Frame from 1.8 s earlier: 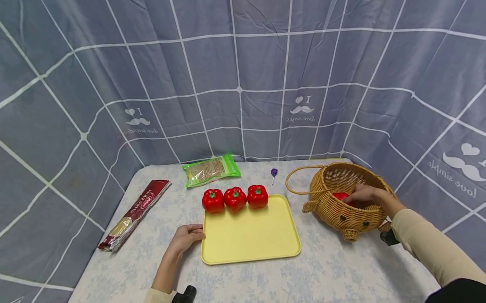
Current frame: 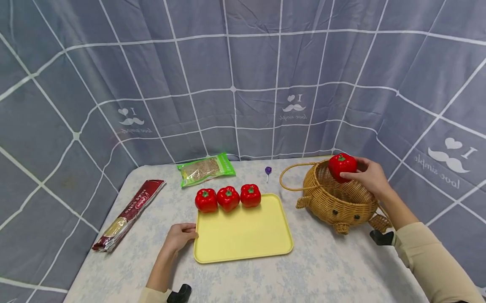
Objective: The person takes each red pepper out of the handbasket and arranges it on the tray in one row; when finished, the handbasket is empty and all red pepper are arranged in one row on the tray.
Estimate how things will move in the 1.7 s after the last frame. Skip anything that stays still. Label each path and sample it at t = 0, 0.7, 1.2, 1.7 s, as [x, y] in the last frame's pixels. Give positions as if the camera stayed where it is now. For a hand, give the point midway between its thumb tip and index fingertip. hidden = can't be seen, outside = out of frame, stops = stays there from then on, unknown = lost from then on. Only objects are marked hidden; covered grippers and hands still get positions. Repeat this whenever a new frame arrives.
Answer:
red bell pepper: [342, 167] [334, 160] [305, 170] [280, 187]
right hand: [345, 166] [338, 160] [308, 169] [283, 186]

